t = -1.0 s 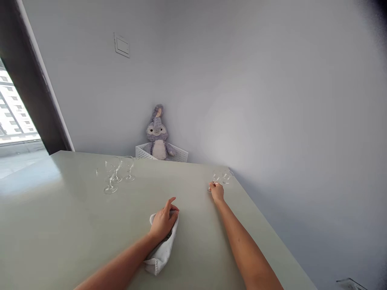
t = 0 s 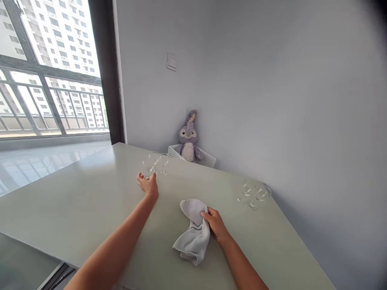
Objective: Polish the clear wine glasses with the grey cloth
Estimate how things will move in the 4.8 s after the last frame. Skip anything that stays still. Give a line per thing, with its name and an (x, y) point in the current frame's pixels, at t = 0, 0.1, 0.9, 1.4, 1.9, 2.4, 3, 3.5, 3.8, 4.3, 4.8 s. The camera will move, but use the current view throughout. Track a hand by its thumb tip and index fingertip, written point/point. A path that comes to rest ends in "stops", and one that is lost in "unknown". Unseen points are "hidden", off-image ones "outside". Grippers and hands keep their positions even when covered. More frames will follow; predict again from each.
grey cloth: (193, 231) (196, 229) (216, 215) (197, 226) (202, 224) (206, 225) (208, 218) (202, 201) (209, 208) (204, 205) (194, 227)
clear wine glass: (148, 168) (148, 168) (194, 196) (197, 211) (201, 208) (204, 208) (199, 217) (194, 203) (202, 210) (203, 204) (193, 207)
left hand: (155, 172)/(142, 170) (154, 170)/(141, 168) (194, 203)/(191, 188) (195, 213)/(199, 199) (198, 213)/(199, 203) (200, 216)/(200, 202) (199, 215)/(196, 225) (189, 213)/(187, 216) (200, 217)/(202, 204) (195, 212)/(199, 194) (195, 203)/(197, 198)
right hand: (201, 212)/(199, 214) (205, 211)/(202, 210) (221, 204)/(222, 197) (197, 217)/(194, 215) (205, 211)/(201, 210) (208, 209)/(204, 211) (212, 223)/(212, 224) (199, 215)/(194, 203) (216, 201)/(208, 203) (203, 208)/(198, 203) (200, 210)/(195, 218)

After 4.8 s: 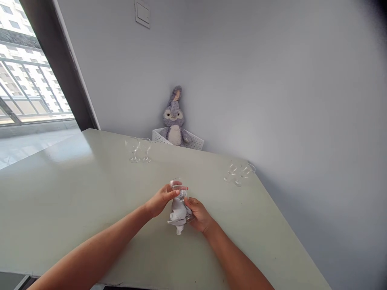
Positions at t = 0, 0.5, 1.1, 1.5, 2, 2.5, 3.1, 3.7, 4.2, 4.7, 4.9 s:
grey cloth: (179, 214) (187, 194) (189, 195) (186, 200) (194, 204) (187, 222) (187, 222) (187, 222) (183, 220) (187, 203) (189, 205)
clear wine glass: (178, 194) (174, 190) (173, 189) (175, 191) (177, 205) (192, 197) (246, 184) (245, 180) (248, 184) stops
left hand: (180, 191)/(183, 184) (176, 184)/(175, 182) (175, 182)/(175, 182) (184, 200)/(177, 183) (184, 208)/(177, 193) (198, 206)/(192, 184) (165, 187)/(163, 176) (163, 187)/(162, 177) (151, 178)/(148, 172) (150, 155)/(142, 151) (153, 152)/(145, 149)
right hand: (185, 197)/(181, 205) (183, 203)/(179, 195) (185, 202)/(185, 199) (191, 189)/(187, 193) (195, 194)/(193, 202) (192, 200)/(189, 198) (240, 190)/(237, 197) (241, 188)/(240, 189) (192, 238)/(185, 222) (195, 188)/(196, 195) (201, 186)/(198, 188)

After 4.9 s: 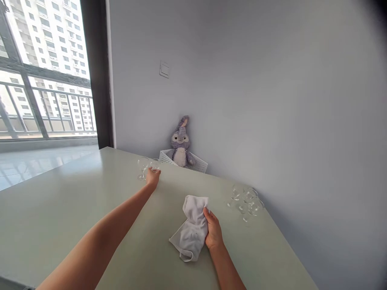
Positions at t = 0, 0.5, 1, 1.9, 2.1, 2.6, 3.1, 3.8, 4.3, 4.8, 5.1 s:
grey cloth: (192, 228) (206, 221) (194, 226) (197, 231) (212, 217) (197, 226) (195, 229) (186, 206) (183, 224) (184, 249) (184, 249)
clear wine glass: (155, 168) (191, 198) (196, 211) (182, 224) (177, 214) (193, 214) (195, 207) (173, 202) (163, 195) (206, 207) (235, 205)
left hand: (160, 171)/(154, 167) (187, 206)/(187, 193) (186, 213)/(193, 201) (178, 221)/(178, 233) (176, 218)/(173, 228) (187, 222)/(189, 209) (191, 215)/(194, 204) (173, 194)/(175, 198) (165, 190)/(162, 187) (190, 220)/(185, 200) (186, 217)/(184, 209)
right hand: (204, 207)/(201, 210) (220, 207)/(214, 204) (194, 214)/(189, 217) (205, 225)/(205, 233) (212, 224)/(210, 220) (207, 204)/(191, 208) (194, 212)/(189, 215) (191, 218)/(188, 208) (199, 213)/(196, 211) (202, 212)/(201, 211) (231, 209)/(231, 209)

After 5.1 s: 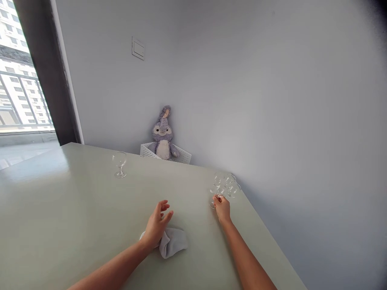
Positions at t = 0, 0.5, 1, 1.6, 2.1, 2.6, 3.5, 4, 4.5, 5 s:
grey cloth: (171, 242) (171, 242) (153, 234) (157, 231) (164, 236) (177, 236) (160, 216) (169, 229) (183, 253) (179, 252)
clear wine glass: (120, 165) (120, 165) (120, 165) (120, 165) (137, 174) (148, 188) (160, 201) (170, 209) (189, 233) (180, 235)
left hand: (171, 210)/(168, 203) (163, 201)/(161, 197) (127, 184)/(118, 183) (129, 165)/(116, 162) (143, 175)/(136, 170) (150, 192)/(144, 180) (156, 203)/(160, 192) (170, 216)/(170, 202) (178, 240)/(185, 223) (171, 236)/(176, 230)
right hand: (214, 196)/(213, 196) (220, 200)/(222, 197) (155, 250)/(145, 241) (161, 235)/(159, 217) (167, 222)/(169, 227) (191, 202)/(189, 211) (153, 210)/(152, 203) (174, 215)/(172, 216) (193, 236)/(188, 245) (182, 255)/(179, 263)

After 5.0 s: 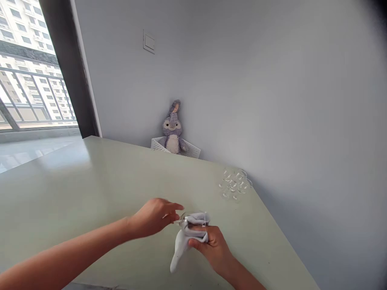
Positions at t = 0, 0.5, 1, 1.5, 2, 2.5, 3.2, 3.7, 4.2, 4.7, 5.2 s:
grey cloth: (187, 236) (182, 243) (181, 234) (188, 224) (207, 208) (192, 195) (184, 198) (180, 202) (184, 201) (177, 225) (174, 220)
clear wine glass: (190, 220) (175, 241) (182, 221) (187, 218) (180, 205) (186, 203) (182, 187) (173, 196) (169, 191) (176, 199) (240, 199)
left hand: (180, 222)/(185, 217) (171, 235)/(162, 251) (169, 212)/(171, 219) (179, 222)/(173, 224) (176, 217)/(177, 222) (178, 212)/(179, 200) (182, 209)/(184, 188) (177, 186)/(176, 189) (164, 180)/(164, 183) (179, 198)/(172, 185) (168, 204)/(168, 192)
right hand: (191, 239)/(187, 245) (181, 265)/(176, 260) (181, 240)/(176, 237) (191, 231)/(180, 225) (204, 242)/(194, 216) (201, 189)/(199, 192) (184, 201)/(180, 198) (184, 208)/(180, 206) (186, 210)/(183, 201) (182, 215)/(181, 208) (232, 201)/(231, 204)

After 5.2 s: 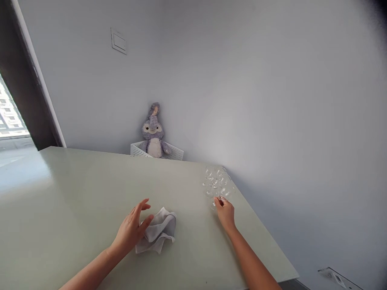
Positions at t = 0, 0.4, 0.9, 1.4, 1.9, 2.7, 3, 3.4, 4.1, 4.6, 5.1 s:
grey cloth: (158, 230) (158, 230) (161, 229) (156, 230) (155, 226) (171, 223) (170, 219) (174, 234) (174, 199) (169, 226) (177, 196)
left hand: (151, 214)/(150, 201) (154, 221)/(156, 210) (159, 247)/(157, 224) (141, 235)/(153, 226) (157, 214)/(153, 228) (145, 197)/(146, 201) (145, 199)/(146, 204) (142, 199)/(143, 203) (142, 192)/(145, 195) (188, 248)/(184, 232) (189, 206)/(185, 193)
right hand: (215, 198)/(215, 201) (218, 197)/(218, 199) (216, 206)/(218, 207) (157, 236)/(154, 239) (148, 250)/(157, 232) (196, 214)/(197, 222) (197, 226)/(205, 222) (201, 247)/(205, 239) (199, 206)/(195, 206) (195, 221)/(191, 223) (199, 230)/(197, 233)

